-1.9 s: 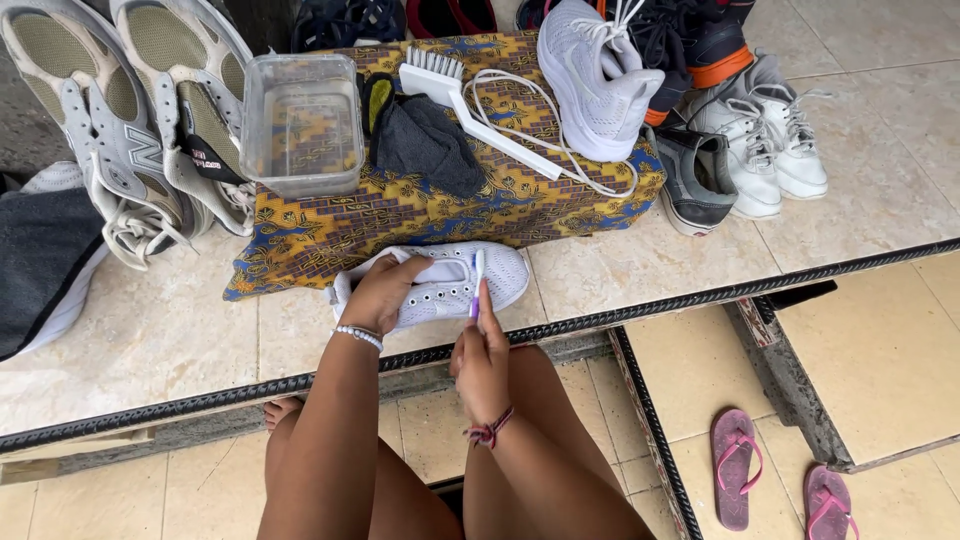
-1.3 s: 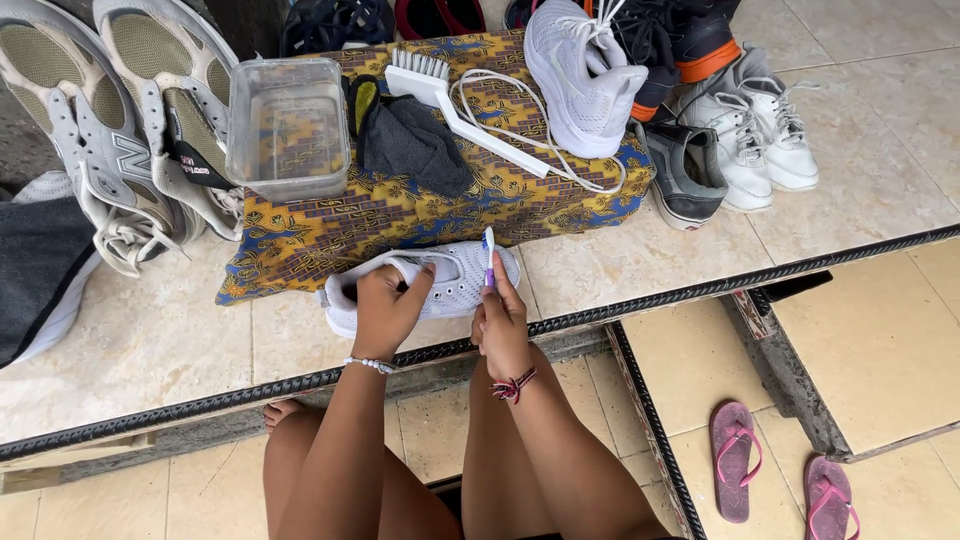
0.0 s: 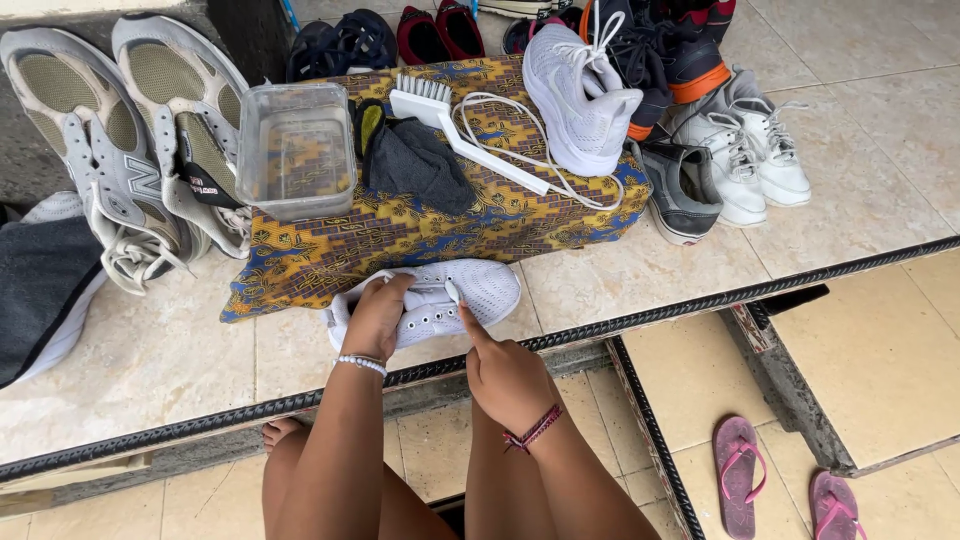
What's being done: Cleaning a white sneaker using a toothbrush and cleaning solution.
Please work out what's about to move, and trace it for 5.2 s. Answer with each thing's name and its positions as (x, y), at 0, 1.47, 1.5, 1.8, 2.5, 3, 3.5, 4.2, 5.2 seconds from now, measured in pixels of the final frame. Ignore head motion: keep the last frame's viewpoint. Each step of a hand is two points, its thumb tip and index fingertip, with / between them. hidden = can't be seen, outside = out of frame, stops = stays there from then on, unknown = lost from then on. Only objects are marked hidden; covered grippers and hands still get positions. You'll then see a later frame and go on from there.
purple and white toothbrush: (465, 310) (434, 321) (436, 314) (437, 282) (315, 195) (458, 308) (459, 317) (452, 335) (451, 321)
left hand: (415, 280)/(417, 287) (406, 293)/(406, 308) (406, 294)/(406, 308) (408, 291)/(406, 308) (409, 278)/(399, 298) (425, 293)/(414, 300) (427, 302)/(415, 314) (425, 301)/(417, 305) (428, 301)/(415, 313)
right hand: (478, 350)/(465, 311) (445, 359)/(438, 311) (444, 357)/(437, 309) (451, 313)/(439, 280) (331, 186)/(327, 191) (477, 341)/(463, 309) (464, 343)/(464, 316) (461, 370)/(457, 340) (455, 343)/(452, 320)

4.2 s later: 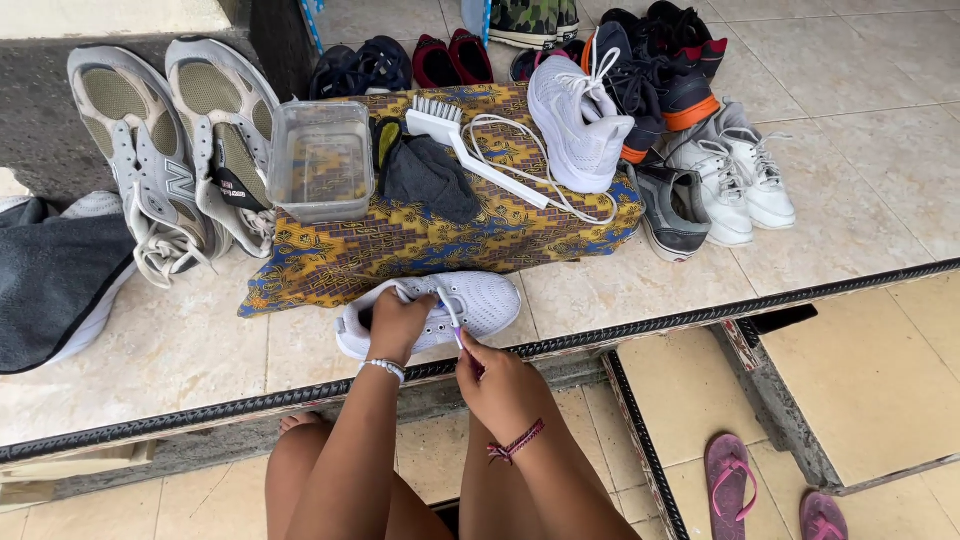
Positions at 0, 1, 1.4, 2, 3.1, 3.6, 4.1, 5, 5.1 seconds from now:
purple and white toothbrush: (458, 330) (457, 318) (458, 312) (453, 315) (460, 306) (455, 311) (453, 316) (474, 311) (450, 322)
left hand: (433, 302)/(425, 306) (435, 301)/(423, 312) (437, 298)/(424, 311) (435, 295)/(424, 313) (438, 297)/(426, 314) (438, 297)/(427, 312) (437, 296)/(424, 311) (417, 274)/(421, 308) (419, 275)/(423, 309)
right hand: (465, 362)/(461, 336) (460, 338)/(458, 318) (462, 331)/(460, 313) (460, 340)/(455, 320) (464, 333)/(463, 306) (463, 340)/(462, 309) (462, 348)/(462, 313) (474, 338)/(478, 288) (458, 349)/(455, 304)

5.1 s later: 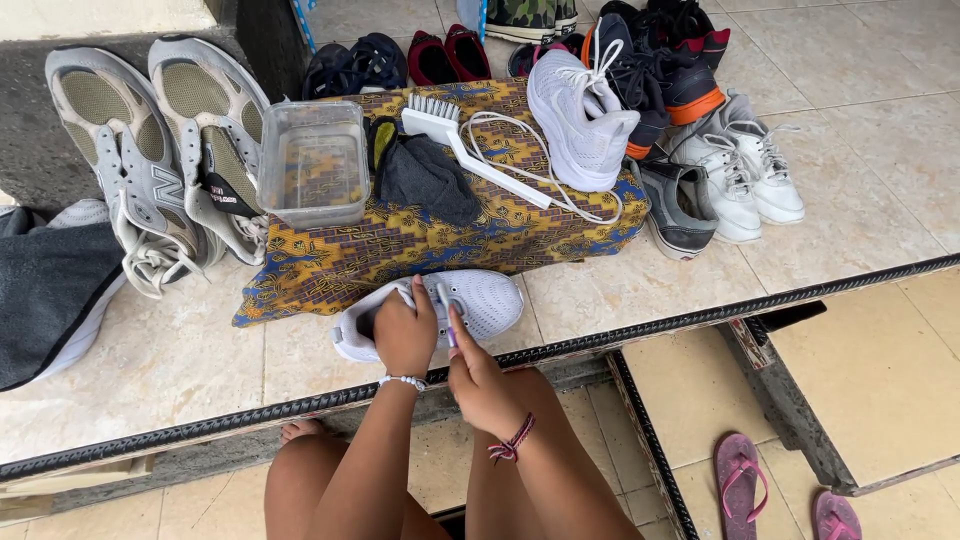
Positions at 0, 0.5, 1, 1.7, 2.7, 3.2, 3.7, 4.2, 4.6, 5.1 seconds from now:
white unlaced mesh sneaker: (430, 314) (434, 313) (436, 318) (432, 316) (424, 313) (417, 315) (435, 308) (446, 308) (483, 310) (480, 311)
purple and white toothbrush: (450, 328) (483, 311) (473, 309) (492, 316) (405, 209) (329, 201) (410, 325) (398, 352) (402, 331) (408, 325)
left hand: (417, 280)/(422, 315) (415, 279)/(422, 315) (413, 289)/(421, 323) (410, 283)/(414, 313) (415, 333)/(388, 295) (381, 351)/(321, 284) (370, 316)/(366, 292) (360, 306)/(387, 295) (375, 292)/(419, 284) (398, 318)/(415, 318)
right hand: (460, 356)/(455, 310) (483, 338)/(487, 289) (474, 340)/(473, 290) (491, 349)/(495, 295) (433, 222)/(406, 198) (345, 192)/(343, 193) (417, 346)/(402, 316) (400, 370)/(393, 324) (404, 347)/(401, 304) (413, 344)/(407, 302)

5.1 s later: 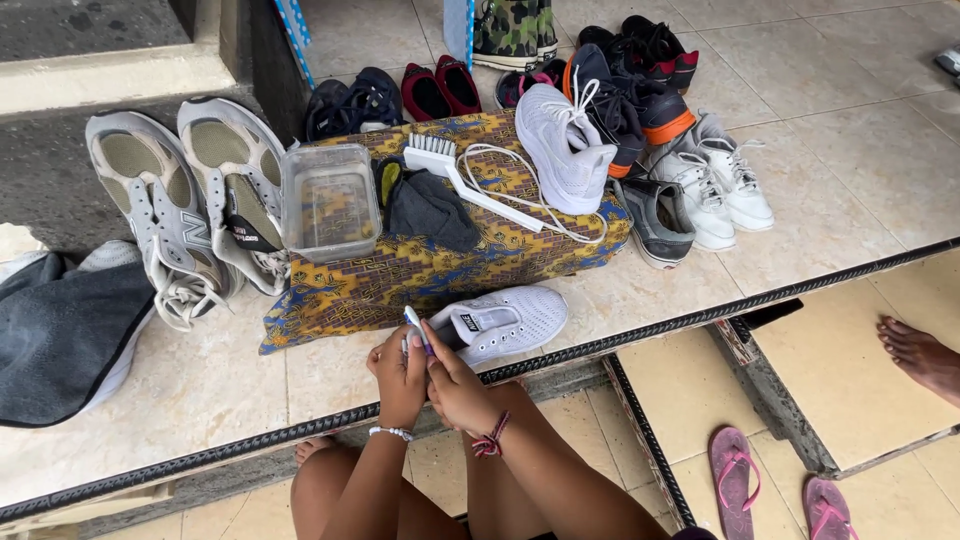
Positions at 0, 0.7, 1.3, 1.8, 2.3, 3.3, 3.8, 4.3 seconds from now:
white unlaced mesh sneaker: (487, 327) (497, 326) (497, 336) (482, 340) (483, 330) (459, 329) stops
purple and white toothbrush: (425, 343) (472, 328) (509, 329) (549, 326) (519, 339) (532, 324) (487, 356) (510, 326)
left hand: (416, 337)/(429, 337) (440, 346)/(432, 334) (451, 346)/(441, 332) (458, 366)/(426, 342) (504, 356)/(475, 304) (480, 357)/(443, 305) stops
right hand: (430, 360)/(422, 322) (484, 362)/(465, 318) (512, 353)/(499, 305) (552, 343)/(538, 306) (523, 357)/(509, 323) (535, 340)/(526, 309) (493, 377)/(478, 345) (513, 343)/(504, 313)

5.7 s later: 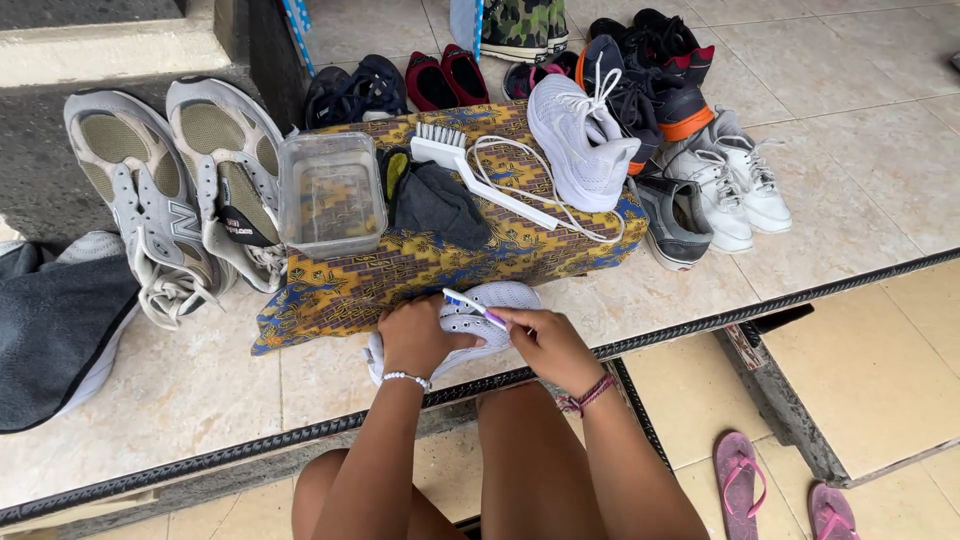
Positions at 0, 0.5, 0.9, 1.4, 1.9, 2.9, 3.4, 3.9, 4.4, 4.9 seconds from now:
purple and white toothbrush: (490, 316) (503, 326) (513, 322) (516, 331) (509, 328) (447, 238) (368, 232) (518, 327) (487, 342) (523, 318)
right hand: (514, 332)/(490, 313) (516, 345)/(504, 323) (522, 341)/(509, 320) (527, 351)/(513, 327) (520, 347)/(510, 329) (470, 259)/(457, 236) (388, 220)/(380, 228) (530, 346)/(513, 321) (502, 368)/(485, 344) (538, 344)/(522, 321)

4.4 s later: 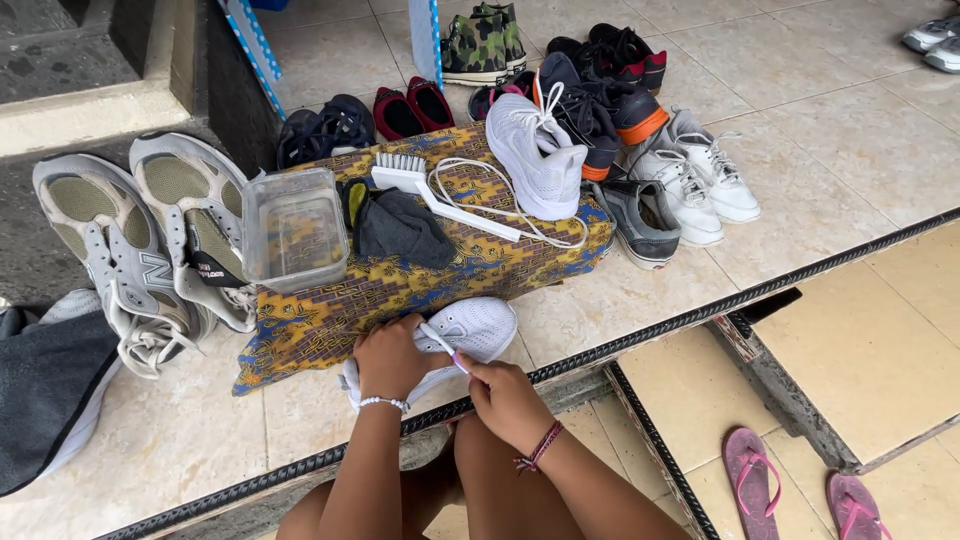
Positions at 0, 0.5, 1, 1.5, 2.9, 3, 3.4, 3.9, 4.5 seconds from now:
purple and white toothbrush: (456, 357) (491, 330) (478, 334) (460, 358) (465, 351) (452, 363) (459, 348) (470, 340) (481, 336)
right hand: (472, 381)/(455, 359) (507, 354)/(490, 333) (486, 352)/(476, 335) (472, 376)/(457, 356) (472, 373)/(463, 329) (460, 380)/(446, 340) (466, 369)/(456, 326) (472, 361)/(468, 317) (490, 366)/(477, 318)

